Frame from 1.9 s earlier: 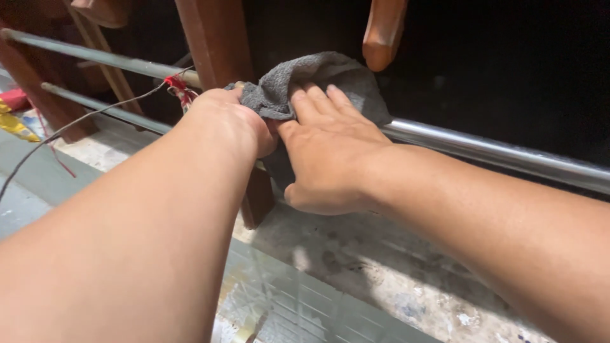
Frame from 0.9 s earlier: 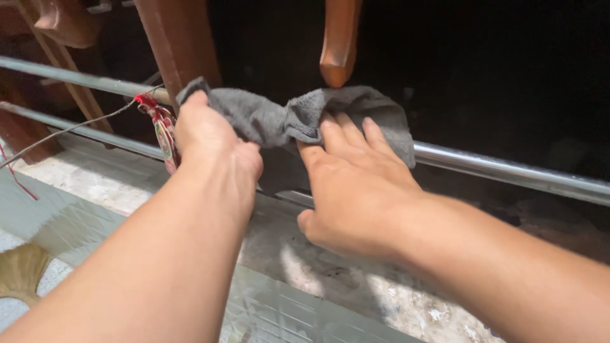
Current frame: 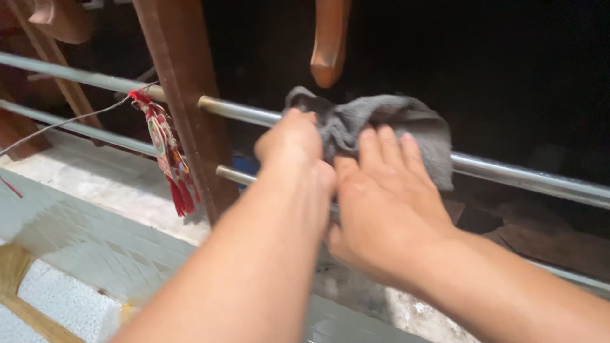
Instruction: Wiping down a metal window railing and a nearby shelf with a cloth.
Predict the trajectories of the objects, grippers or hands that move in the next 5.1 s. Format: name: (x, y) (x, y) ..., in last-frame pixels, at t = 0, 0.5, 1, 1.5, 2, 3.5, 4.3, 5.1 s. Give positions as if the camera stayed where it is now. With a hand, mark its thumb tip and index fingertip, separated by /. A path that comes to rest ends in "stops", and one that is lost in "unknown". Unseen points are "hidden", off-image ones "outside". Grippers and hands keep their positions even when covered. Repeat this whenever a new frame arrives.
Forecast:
gray cloth: (362, 122) (304, 120) (404, 121) (333, 117) (482, 152) (381, 129) (333, 118) (349, 114)
left hand: (303, 108)/(306, 106) (260, 109)/(267, 108) (333, 108)/(340, 108) (292, 105)/(301, 108) (429, 148)/(421, 134) (334, 131)/(340, 112) (292, 115)/(298, 109) (333, 110)/(325, 109)
right hand: (336, 220)/(347, 150) (303, 214)/(302, 149) (370, 202)/(389, 145) (337, 203)/(333, 137) (449, 218)/(471, 179) (370, 201)/(377, 156) (330, 205)/(332, 144) (332, 213)/(334, 142)

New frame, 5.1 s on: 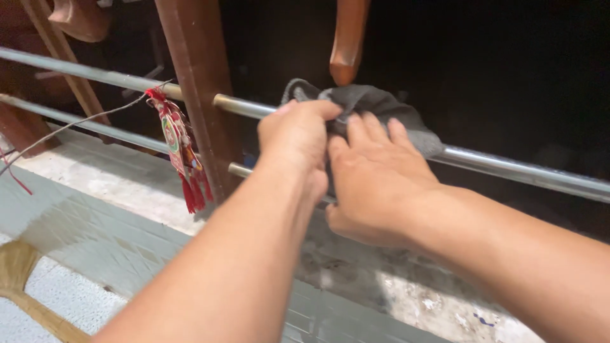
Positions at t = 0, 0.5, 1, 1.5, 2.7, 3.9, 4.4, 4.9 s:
gray cloth: (353, 107) (323, 110) (367, 107) (320, 105) (348, 112) (355, 105) (371, 106) (302, 102)
left hand: (337, 102)/(328, 102) (312, 110)/(297, 105) (345, 100)/(336, 97) (304, 98)/(295, 96) (325, 106)/(316, 107) (330, 102)/(323, 99) (341, 105)/(324, 93) (271, 91)/(267, 94)
right hand: (334, 208)/(337, 136) (319, 204)/(310, 138) (345, 204)/(352, 126) (320, 199)/(306, 125) (346, 203)/(339, 133) (344, 201)/(343, 126) (352, 203)/(357, 128) (317, 202)/(297, 118)

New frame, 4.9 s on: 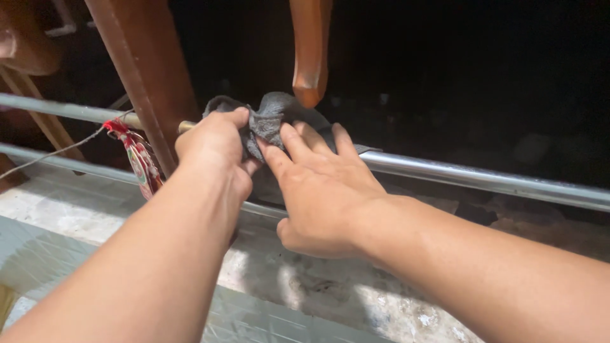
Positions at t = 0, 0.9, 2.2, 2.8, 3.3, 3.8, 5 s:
gray cloth: (276, 118) (281, 110) (302, 121) (330, 121) (317, 125) (379, 129) (361, 117)
left hand: (244, 108)/(240, 111) (252, 105)/(217, 98) (278, 116)/(245, 109) (301, 118)/(269, 106) (293, 124)/(270, 111) (350, 130)/(330, 117) (319, 120)/(310, 109)
right hand: (295, 223)/(271, 135) (296, 214)/(280, 128) (313, 226)/(303, 138) (330, 227)/(327, 139) (323, 225)/(318, 139) (360, 235)/(368, 140) (349, 230)/(352, 141)

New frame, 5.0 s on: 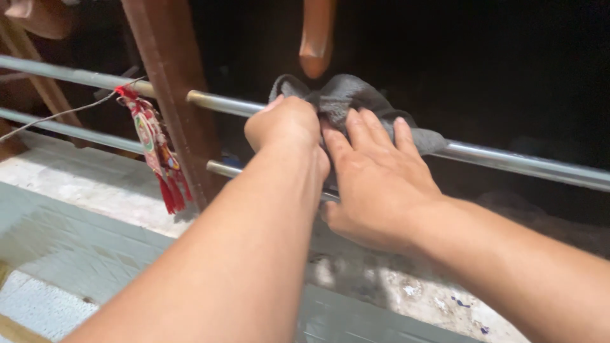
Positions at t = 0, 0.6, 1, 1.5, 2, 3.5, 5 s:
gray cloth: (341, 99) (309, 109) (362, 112) (310, 103) (340, 109) (301, 104) (289, 105)
left hand: (302, 102)/(294, 91) (280, 108)/(279, 107) (327, 112)/(304, 102) (289, 102)/(271, 97) (306, 111)/(287, 96) (276, 106)/(270, 91) (265, 101)/(261, 95)
right hand: (327, 205)/(332, 121) (321, 210)/(304, 124) (352, 221)/(357, 136) (316, 200)/(311, 109) (332, 217)/(331, 133) (311, 210)/(300, 117) (301, 206)/(285, 119)

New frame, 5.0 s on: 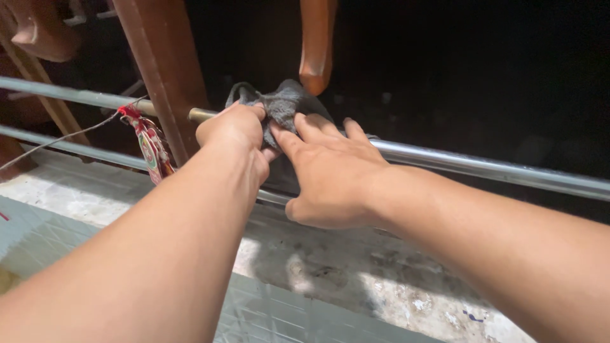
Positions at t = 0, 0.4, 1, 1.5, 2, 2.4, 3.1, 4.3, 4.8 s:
gray cloth: (286, 107) (329, 108) (273, 102) (341, 106) (296, 103) (269, 104) (348, 108) (324, 109) (278, 98)
left hand: (262, 103)/(259, 97) (301, 115)/(289, 96) (247, 98)/(245, 99) (309, 108)/(300, 95) (271, 97)/(261, 91) (247, 99)/(240, 98) (316, 108)/(310, 97) (297, 110)/(287, 96) (262, 98)/(260, 94)
right hand: (301, 208)/(283, 121) (323, 219)/(326, 140) (291, 204)/(269, 119) (330, 212)/(333, 136) (300, 210)/(294, 121) (289, 203)/(267, 123) (335, 217)/(335, 127) (321, 208)/(316, 118) (296, 194)/(279, 104)

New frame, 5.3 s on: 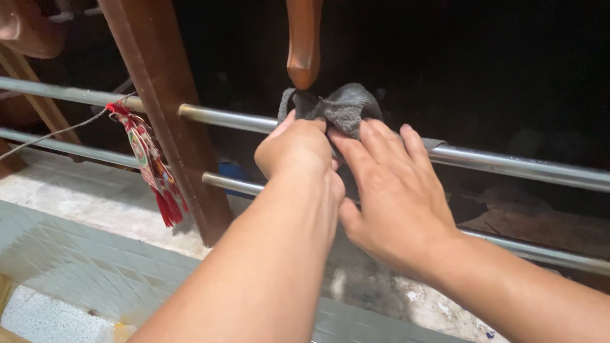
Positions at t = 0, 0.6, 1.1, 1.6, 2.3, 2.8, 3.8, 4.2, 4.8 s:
gray cloth: (345, 112) (287, 104) (341, 113) (294, 109) (334, 110) (328, 101) (356, 107) (281, 100) (339, 108)
left hand: (318, 119)/(306, 102) (267, 104)/(263, 90) (312, 122)/(307, 105) (268, 109)/(262, 102) (303, 110)/(298, 104) (304, 101)/(298, 101) (326, 115)/(312, 101) (257, 102)/(246, 98) (311, 114)/(299, 107)
right hand: (343, 200)/(339, 126) (306, 208)/(284, 108) (344, 221)/(340, 141) (301, 220)/(295, 129) (335, 217)/(332, 135) (324, 215)/(327, 121) (350, 210)/(350, 124) (291, 211)/(279, 115) (344, 208)/(338, 129)

